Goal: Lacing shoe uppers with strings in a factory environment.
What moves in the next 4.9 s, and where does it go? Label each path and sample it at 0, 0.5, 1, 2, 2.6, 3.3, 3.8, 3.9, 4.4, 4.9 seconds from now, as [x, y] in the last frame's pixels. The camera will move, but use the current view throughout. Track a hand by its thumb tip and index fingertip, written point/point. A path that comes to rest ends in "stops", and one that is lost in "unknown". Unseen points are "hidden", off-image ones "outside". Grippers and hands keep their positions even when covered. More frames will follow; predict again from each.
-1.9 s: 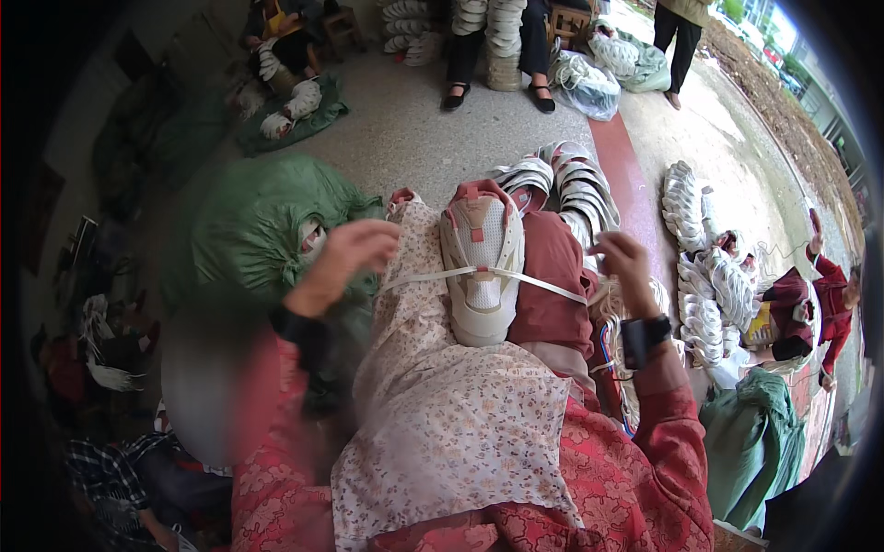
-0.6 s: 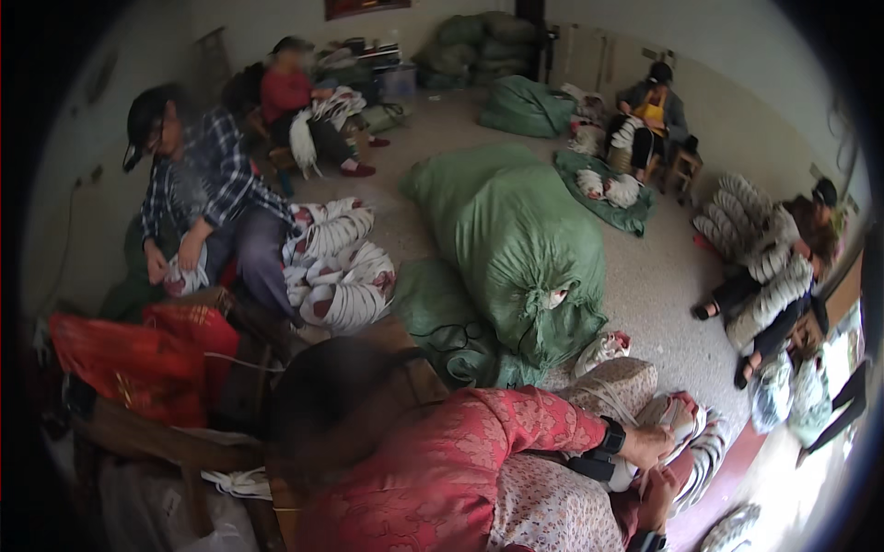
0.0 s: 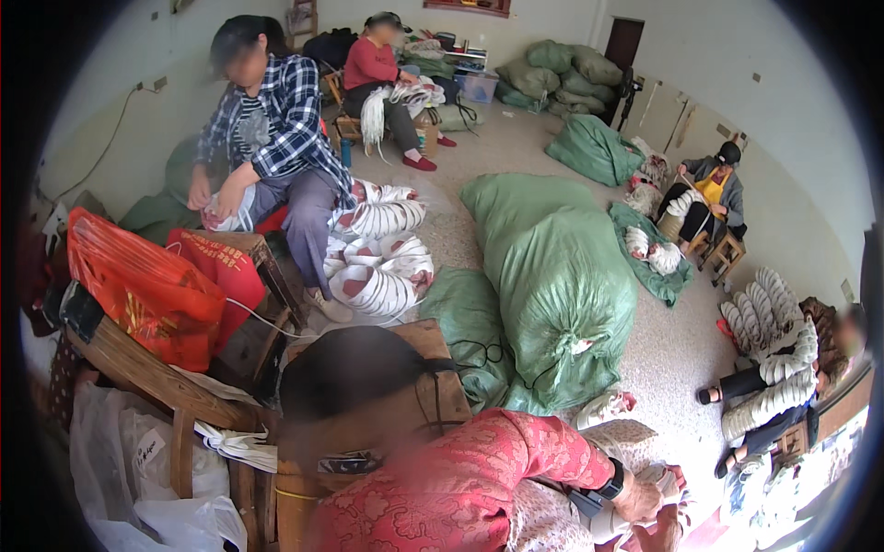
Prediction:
white and pink shoe upper: [649, 497] [664, 486] [667, 490] [665, 485] [666, 486] [662, 486] [636, 515] [641, 508] stops
white shoelace: hidden hidden hidden hidden hidden hidden hidden hidden [656, 506] [646, 521]
left hand: [637, 521]/[640, 514] [644, 511]/[642, 508] [642, 518]/[652, 514] [647, 511]/[658, 501] [650, 512]/[656, 507] [647, 512]/[655, 505] [678, 483]/[678, 481] [708, 433]/[702, 431] [693, 479]/[694, 480] [667, 498]/[686, 484]
right hand: [639, 525]/[658, 512] [643, 517]/[659, 500] [635, 527]/[650, 507] [636, 528]/[654, 507] [630, 527]/[648, 510] [624, 526]/[638, 509] [636, 527]/[643, 515] [629, 535]/[637, 527] [633, 513]/[640, 511] [681, 541]/[671, 535]

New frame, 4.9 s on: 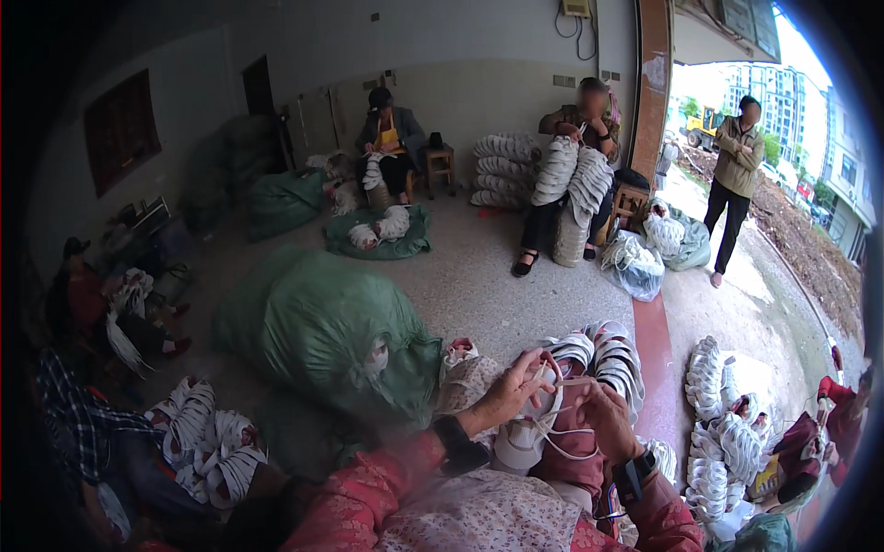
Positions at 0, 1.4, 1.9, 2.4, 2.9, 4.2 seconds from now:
white shoelace: [548, 411] [553, 421] [559, 421] [545, 416] [533, 422] [541, 418]
left hand: [540, 380]/[543, 354] [511, 393]/[515, 402] [509, 413]/[511, 423] [509, 406]/[511, 414] [508, 420]/[502, 424] [510, 421]/[515, 405]
right hand: [598, 386]/[584, 392] [750, 87]/[746, 42] [675, 77]/[666, 28] unknown

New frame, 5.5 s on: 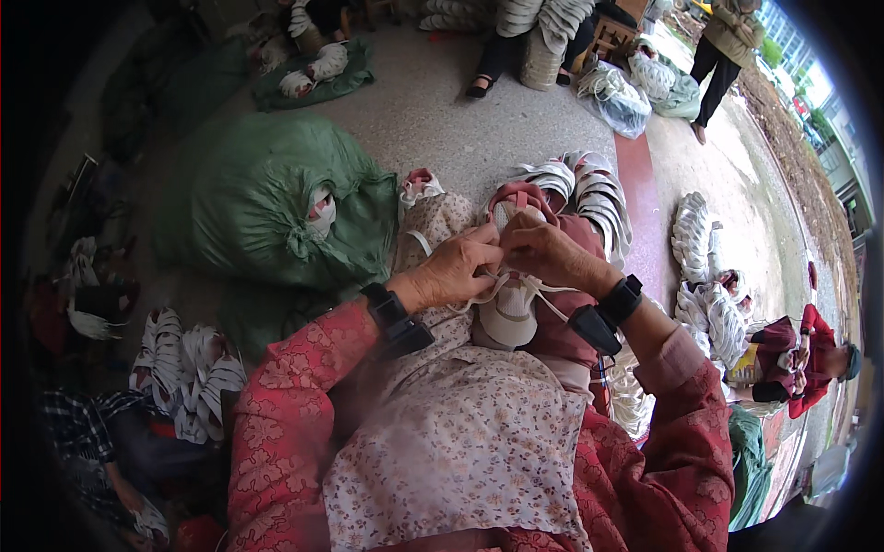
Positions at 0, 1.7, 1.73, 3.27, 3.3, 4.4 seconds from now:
white and pink shoe upper: [511, 269] [521, 252] [513, 248] [515, 269] stops
white shoelace: [525, 282] [551, 269] [544, 264] [549, 285] [550, 286] [540, 292]
left hand: [492, 282]/[488, 271] [541, 245]/[538, 237] [533, 243]/[531, 234] [536, 221]/[547, 231] [537, 222]/[548, 230] [543, 253]/[548, 247]
right hand: [509, 263]/[511, 257] [559, 261]/[557, 249] [555, 259]/[556, 251] [610, 236]/[603, 227] [601, 237]/[595, 227] [555, 250]/[546, 246]

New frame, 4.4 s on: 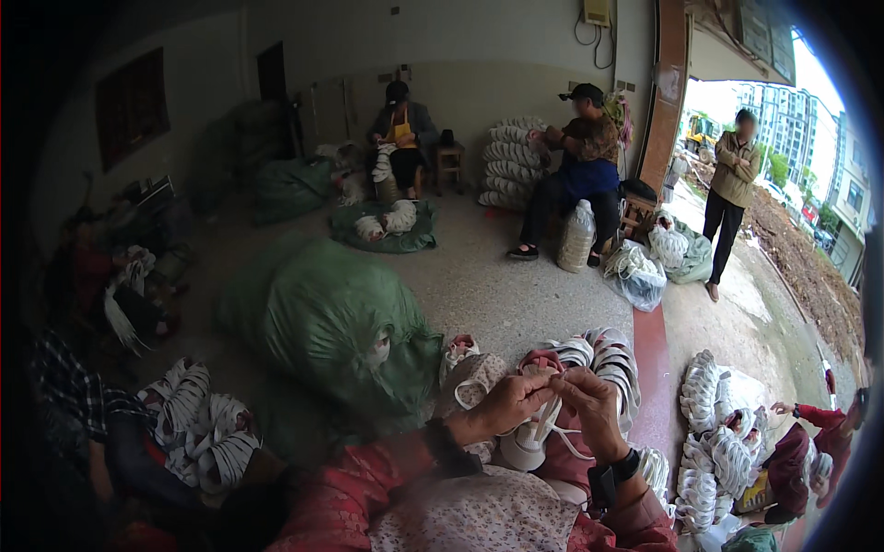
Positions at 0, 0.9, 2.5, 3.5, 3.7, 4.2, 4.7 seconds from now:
white and pink shoe upper: [532, 417] [532, 417] [532, 417] [536, 398] [541, 404] [539, 402] [534, 412]
white shoelace: [550, 417] [540, 415] [530, 417] [536, 405] [544, 414] [603, 376] [590, 377]
left hand: [554, 392]/[559, 389] [552, 369]/[552, 376] [543, 365]/[545, 381] [536, 473]/[543, 456] [547, 478]/[547, 456] [542, 480]/[537, 458] [520, 418]/[524, 414]
right hand: [561, 388]/[556, 386] [557, 372]/[545, 357] [547, 361]/[541, 354] [574, 310]/[571, 322] [580, 324]/[583, 340] [698, 210]/[688, 218] [741, 200]/[729, 197]

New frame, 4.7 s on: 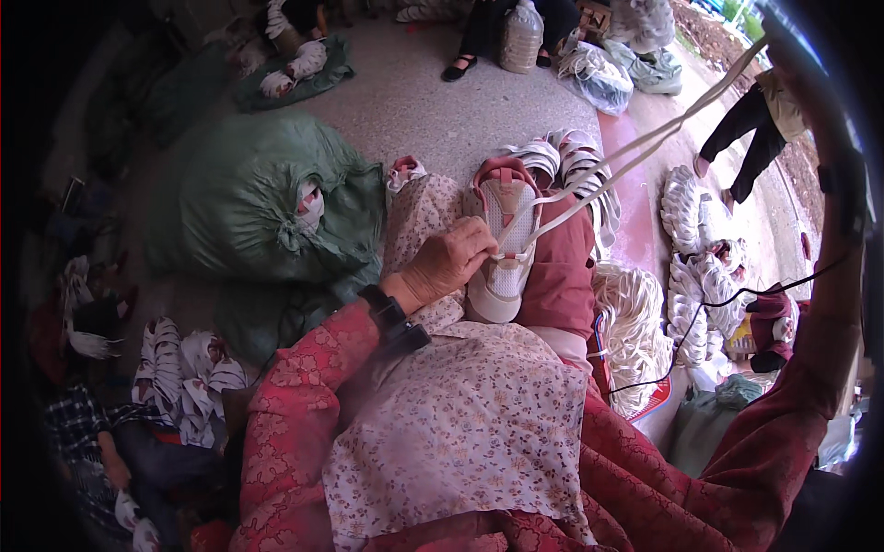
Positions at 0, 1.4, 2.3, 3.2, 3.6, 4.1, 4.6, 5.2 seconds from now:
white shoelace: [580, 196] [526, 230] [525, 230] [523, 233] [504, 240] [503, 249] [505, 255] [511, 254]
left hand: [487, 254]/[491, 248] [492, 277]/[491, 267] [490, 263]/[484, 248] [481, 259]/[484, 244] [473, 254]/[477, 237] [472, 234]/[496, 189] [483, 258]/[496, 258] [491, 251]/[493, 247]

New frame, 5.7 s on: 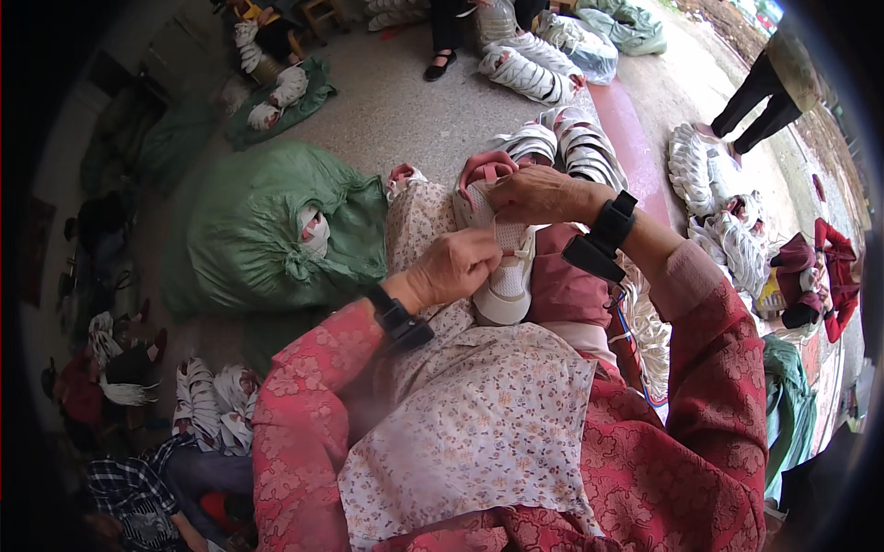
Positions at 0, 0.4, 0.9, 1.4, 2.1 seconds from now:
white shoelace: [514, 248] [501, 248] [526, 229] [530, 220] [552, 204]
left hand: [490, 263]/[490, 262] [474, 207]/[492, 180] [476, 227]/[486, 185] [498, 256]/[502, 190] [500, 244]/[484, 167]
right hand: [503, 222]/[510, 214] [509, 222]/[515, 210] [521, 186]/[517, 174] [543, 230]/[550, 228] [538, 121]/[508, 108]

